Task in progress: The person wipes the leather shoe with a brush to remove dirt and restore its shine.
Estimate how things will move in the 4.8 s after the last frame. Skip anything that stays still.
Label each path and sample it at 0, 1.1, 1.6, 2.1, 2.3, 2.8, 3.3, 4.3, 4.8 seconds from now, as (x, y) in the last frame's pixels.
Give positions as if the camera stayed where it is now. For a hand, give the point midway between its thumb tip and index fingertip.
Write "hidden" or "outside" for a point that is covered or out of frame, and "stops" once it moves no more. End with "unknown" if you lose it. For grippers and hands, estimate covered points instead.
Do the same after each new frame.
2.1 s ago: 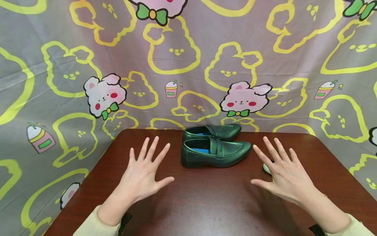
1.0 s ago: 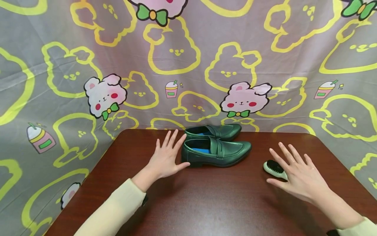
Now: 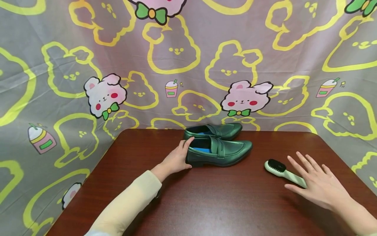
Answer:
shiny green leather loafer: (217, 153) (219, 153) (216, 158) (213, 167) (214, 171) (211, 170) (211, 171) (216, 178) (216, 178)
left hand: (193, 152) (198, 154) (194, 154) (185, 156) (185, 159) (183, 166) (181, 167) (183, 174) (183, 174)

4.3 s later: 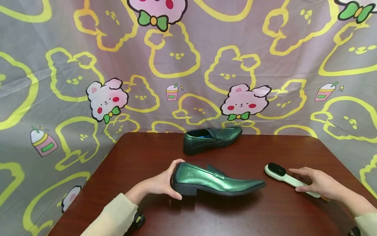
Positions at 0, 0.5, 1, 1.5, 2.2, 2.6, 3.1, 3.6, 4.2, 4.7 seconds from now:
shiny green leather loafer: (216, 182) (216, 181) (216, 180) (217, 180) (215, 181) (215, 181) (217, 180) (216, 182) (205, 185) (216, 184)
pale green shoe brush: (290, 180) (289, 177) (289, 172) (291, 159) (279, 148) (262, 145) (243, 150) (211, 165) (188, 179) (193, 161)
right hand: (292, 181) (293, 180) (294, 175) (295, 163) (282, 156) (268, 151) (246, 154) (215, 168) (192, 181) (196, 165)

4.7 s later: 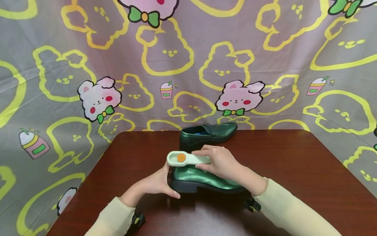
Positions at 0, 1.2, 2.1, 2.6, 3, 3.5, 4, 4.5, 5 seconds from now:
pale green shoe brush: (190, 159) (201, 152) (203, 155) (203, 165) (205, 164) (211, 157) (209, 171) (213, 163) (216, 166)
right hand: (193, 162) (204, 157) (206, 159) (207, 168) (209, 166) (214, 161) (212, 173) (217, 165) (220, 169)

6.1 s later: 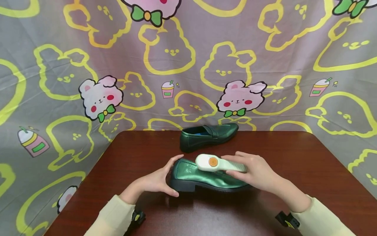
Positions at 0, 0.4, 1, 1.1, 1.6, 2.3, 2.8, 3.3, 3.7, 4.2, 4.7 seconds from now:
shiny green leather loafer: (212, 179) (209, 171) (213, 178) (213, 178) (213, 178) (213, 179) (203, 174) (214, 177) (209, 175) (212, 176) (209, 174)
pale green shoe brush: (221, 165) (216, 179) (225, 156) (220, 162) (223, 156) (229, 168) (232, 176) (236, 166) (238, 174) (240, 167) (240, 176)
right hand: (224, 167) (218, 181) (227, 159) (223, 165) (225, 159) (232, 170) (234, 178) (239, 168) (240, 176) (243, 170) (243, 177)

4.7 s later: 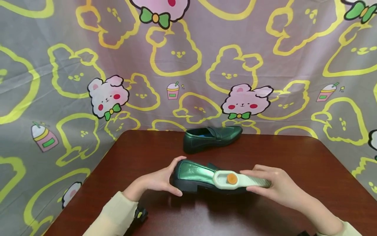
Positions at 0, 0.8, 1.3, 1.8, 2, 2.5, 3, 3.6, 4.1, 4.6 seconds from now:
pale green shoe brush: (242, 180) (243, 178) (244, 177) (245, 177) (241, 188) (253, 168) (249, 179) (252, 180) (260, 177) (261, 178)
right hand: (244, 182) (246, 181) (246, 178) (247, 179) (244, 189) (256, 171) (252, 181) (255, 183) (262, 179) (263, 182)

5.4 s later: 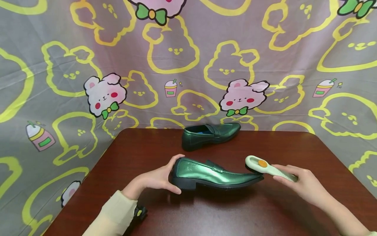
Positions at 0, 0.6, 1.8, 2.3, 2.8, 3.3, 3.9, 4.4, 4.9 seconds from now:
shiny green leather loafer: (214, 175) (214, 176) (214, 177) (215, 179) (209, 169) (207, 170) (210, 174) (213, 177) (214, 180)
pale green shoe brush: (270, 170) (256, 183) (274, 173) (275, 168) (268, 164) (264, 164) (266, 164) (267, 164) (265, 166)
left hand: (182, 172) (182, 173) (181, 174) (181, 174) (176, 167) (176, 168) (179, 166) stops
right hand: (273, 173) (259, 186) (276, 176) (278, 170) (271, 168) (267, 167) stops

